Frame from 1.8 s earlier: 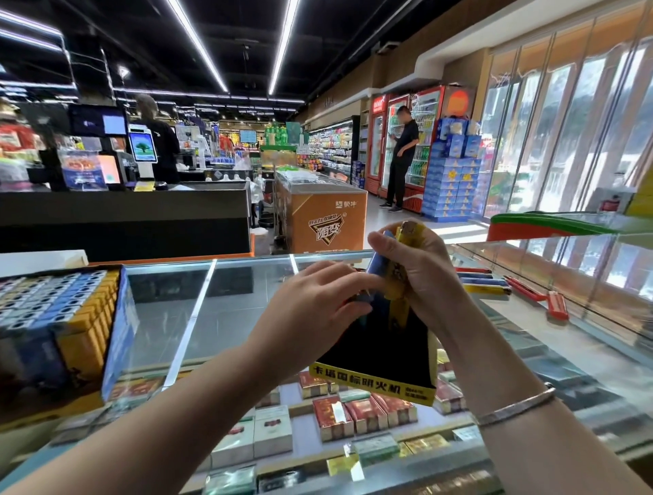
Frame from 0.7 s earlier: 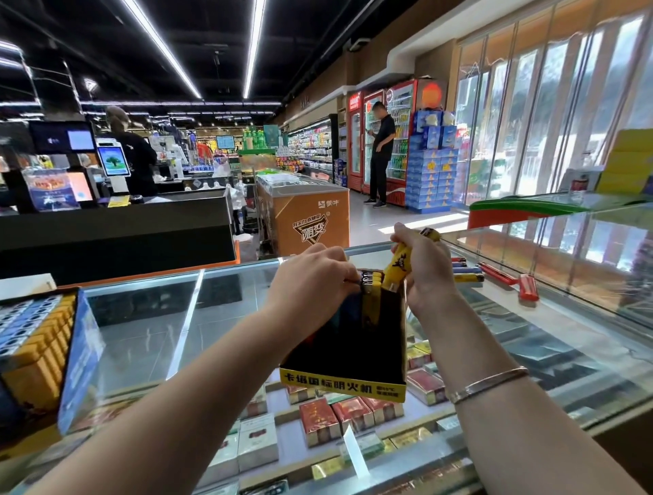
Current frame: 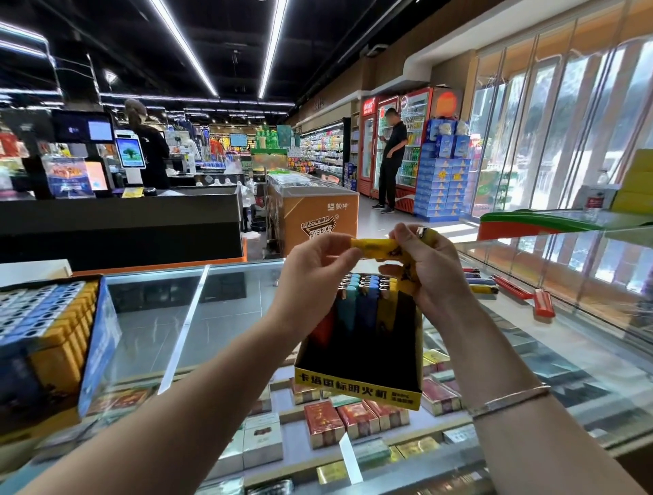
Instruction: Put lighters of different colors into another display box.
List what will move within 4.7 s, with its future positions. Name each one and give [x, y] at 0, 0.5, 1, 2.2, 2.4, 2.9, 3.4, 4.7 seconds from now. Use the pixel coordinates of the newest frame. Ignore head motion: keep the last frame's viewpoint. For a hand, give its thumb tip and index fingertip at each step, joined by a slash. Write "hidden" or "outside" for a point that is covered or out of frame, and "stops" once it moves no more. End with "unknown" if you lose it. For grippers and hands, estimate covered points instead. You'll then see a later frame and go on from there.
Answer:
yellow lighter: [377, 248] [385, 307] [384, 309] [387, 309] [385, 311] [385, 311] hidden hidden
yellow lighter: [416, 255] [423, 279] [419, 279] [422, 270] [417, 266] [368, 260] [376, 306] [383, 308]
left hand: [360, 251]/[365, 244] [385, 286]/[395, 276] [387, 288]/[392, 278] [393, 301]/[398, 286] [401, 300]/[398, 263] [381, 274]/[369, 225] [382, 292]/[397, 276] [357, 311]/[374, 265]
right hand: [394, 223]/[391, 234] [422, 235]/[411, 252] [424, 232]/[406, 251] [440, 226]/[408, 252] [439, 208]/[413, 244] [386, 215]/[364, 225] [406, 236]/[379, 262] [409, 237]/[381, 262]

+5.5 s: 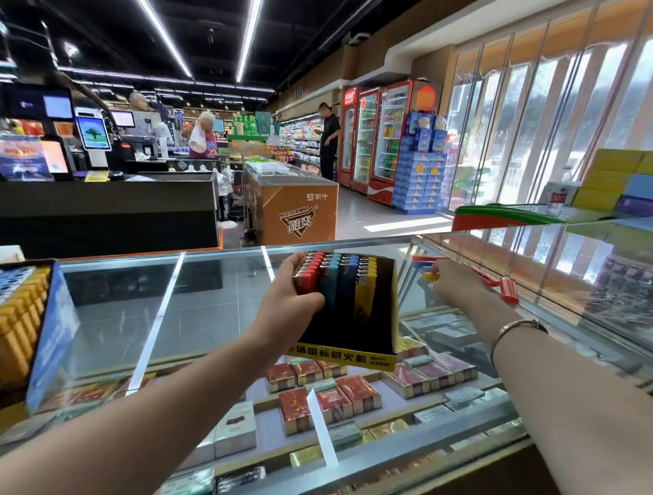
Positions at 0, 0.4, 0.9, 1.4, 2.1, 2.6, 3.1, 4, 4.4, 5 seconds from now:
yellow lighter: [433, 276] hidden hidden hidden [403, 203] [372, 207] [386, 228] [404, 255] [370, 253] [370, 262]
blue lighter: hidden hidden hidden hidden [364, 218] [317, 223] [334, 255] [339, 285] [334, 292] [334, 292]
blue lighter: hidden hidden hidden hidden [383, 248] [362, 258] [389, 259] [395, 241] [356, 232] [352, 225]
left hand: [324, 302]/[316, 253] [316, 295]/[315, 252] [316, 297]/[315, 255] [317, 298]/[323, 253] [320, 277]/[320, 227] [312, 234]/[305, 223] [329, 234]/[339, 221] [342, 269]/[347, 245] [341, 247]/[340, 241] [343, 227]/[346, 217]
right hand: [436, 278]/[431, 272] [435, 273]/[436, 264] [429, 273]/[421, 266] [396, 286]/[389, 286] [369, 201]/[377, 199] [344, 213]/[350, 215] [382, 214]/[385, 218] [412, 192]/[404, 221] [375, 198]/[368, 222] [381, 192]/[353, 225]

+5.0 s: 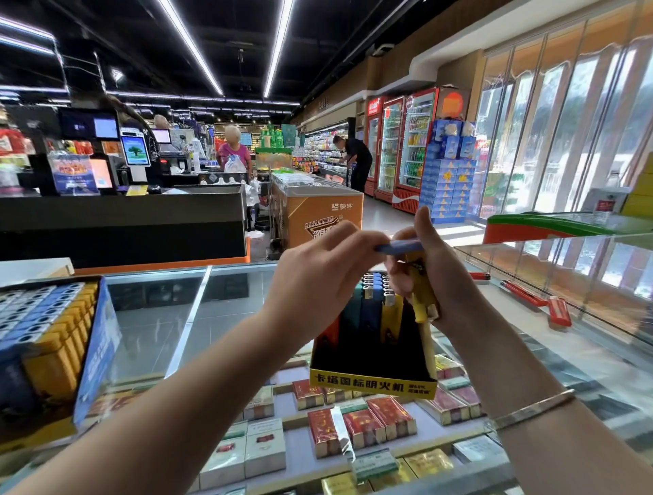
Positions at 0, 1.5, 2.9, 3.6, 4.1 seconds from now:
yellow lighter: [421, 292] [428, 271] [392, 317] [395, 319] [420, 318]
blue lighter: [396, 248] [374, 303] hidden hidden [403, 313]
left hand: [383, 247]/[383, 236] [411, 285]/[398, 278] [397, 297]/[407, 285] [390, 312]/[402, 300] [366, 314]/[385, 258]
right hand: [420, 209]/[390, 243] [452, 221]/[435, 232] [404, 268]/[392, 268] [400, 271]/[388, 273] [410, 269]/[401, 267]

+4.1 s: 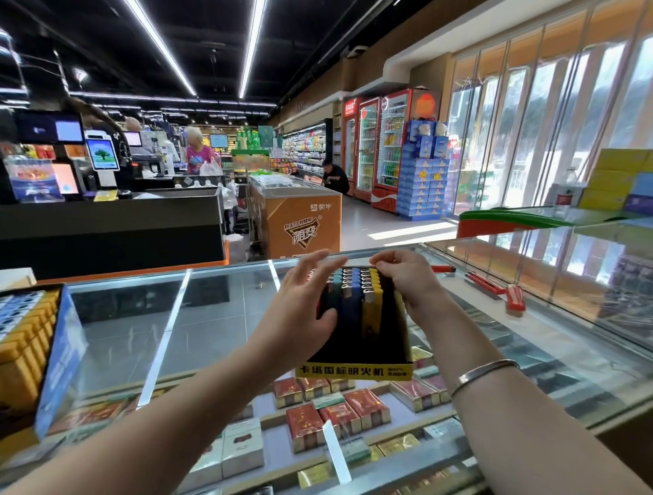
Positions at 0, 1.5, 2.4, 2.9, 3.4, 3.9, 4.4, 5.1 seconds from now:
red lighter: [515, 298] [515, 298] hidden hidden [379, 258] [329, 292] [328, 304] [326, 309]
red lighter: [486, 284] hidden hidden hidden [402, 257] [356, 272] [410, 266] [402, 262]
red lighter: [441, 269] [451, 260] [482, 255] [467, 268] [415, 227] [353, 245] [426, 236] [419, 232]
left hand: [335, 309]/[350, 254] [344, 325]/[332, 260] [345, 328]/[333, 260] [345, 325]/[334, 263] [360, 286]/[332, 248] [335, 278]/[333, 237] [332, 305]/[338, 275] [330, 314]/[331, 296]
right hand: [377, 264]/[369, 263] [460, 273]/[465, 253] [484, 278]/[503, 260] [468, 286]/[478, 278] [373, 231]/[391, 222] [324, 258]/[326, 246] [404, 228]/[398, 232] [396, 216]/[395, 227]

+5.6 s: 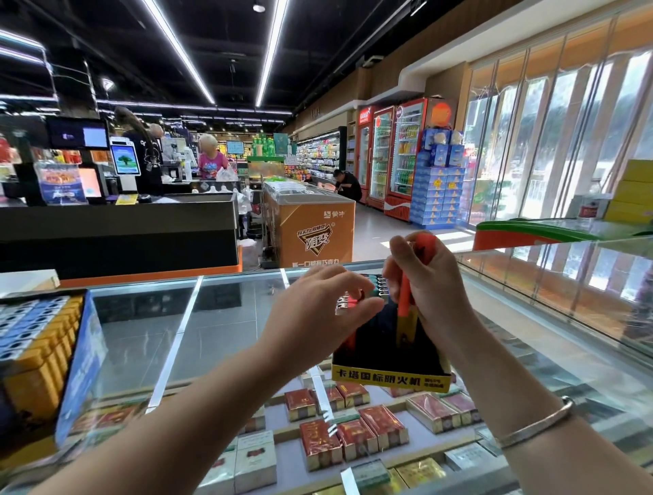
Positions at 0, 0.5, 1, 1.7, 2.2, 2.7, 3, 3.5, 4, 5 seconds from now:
red lighter: [405, 288] [365, 282] [347, 313] [345, 330] [341, 333] [341, 333] hidden hidden hidden hidden
red lighter: [424, 248] [395, 285] [435, 279] [437, 280] [404, 257] [362, 281] [344, 323] [341, 334] [342, 338] hidden
left hand: [384, 302]/[378, 288] [374, 300]/[379, 294] [354, 310]/[360, 297] [361, 329]/[348, 315] [376, 284]/[374, 275] [342, 258]/[349, 249] [350, 300]/[364, 283] [358, 313]/[362, 310] [358, 322]/[357, 318] [366, 353]/[358, 330]
right hand: [393, 242]/[396, 252] [414, 219]/[382, 260] [458, 235]/[429, 263] [457, 235]/[433, 266] [401, 241]/[404, 245] [384, 244]/[382, 263] [393, 269]/[387, 274] [393, 272]/[387, 276] [394, 271]/[388, 275] [419, 297]/[426, 293]

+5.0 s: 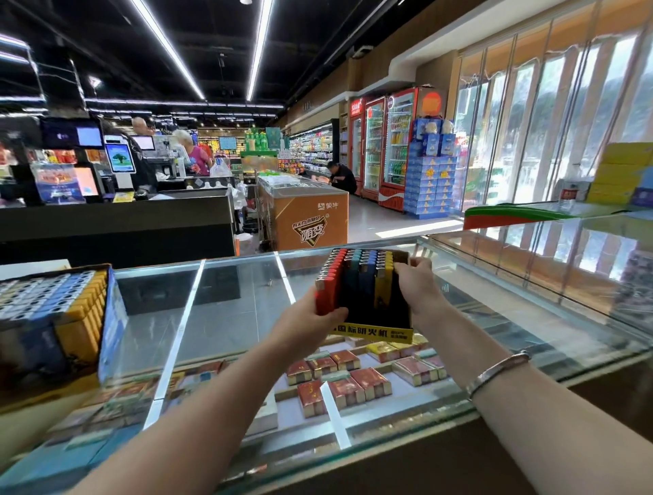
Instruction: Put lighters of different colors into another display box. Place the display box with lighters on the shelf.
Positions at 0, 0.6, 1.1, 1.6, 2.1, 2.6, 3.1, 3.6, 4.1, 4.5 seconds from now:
yellow and black lighter display box: [365, 295] [358, 269] [418, 218] [486, 197] [540, 203] outside outside outside outside outside
left hand: [349, 311]/[343, 294] [350, 281]/[343, 245] [405, 235]/[399, 201] [463, 227]/[456, 189] [519, 223]/[519, 176] outside outside outside outside outside
right hand: [395, 265]/[401, 262] [387, 262]/[375, 255] [435, 236]/[421, 220] [495, 219]/[493, 192] [556, 241]/[564, 208] outside outside unknown

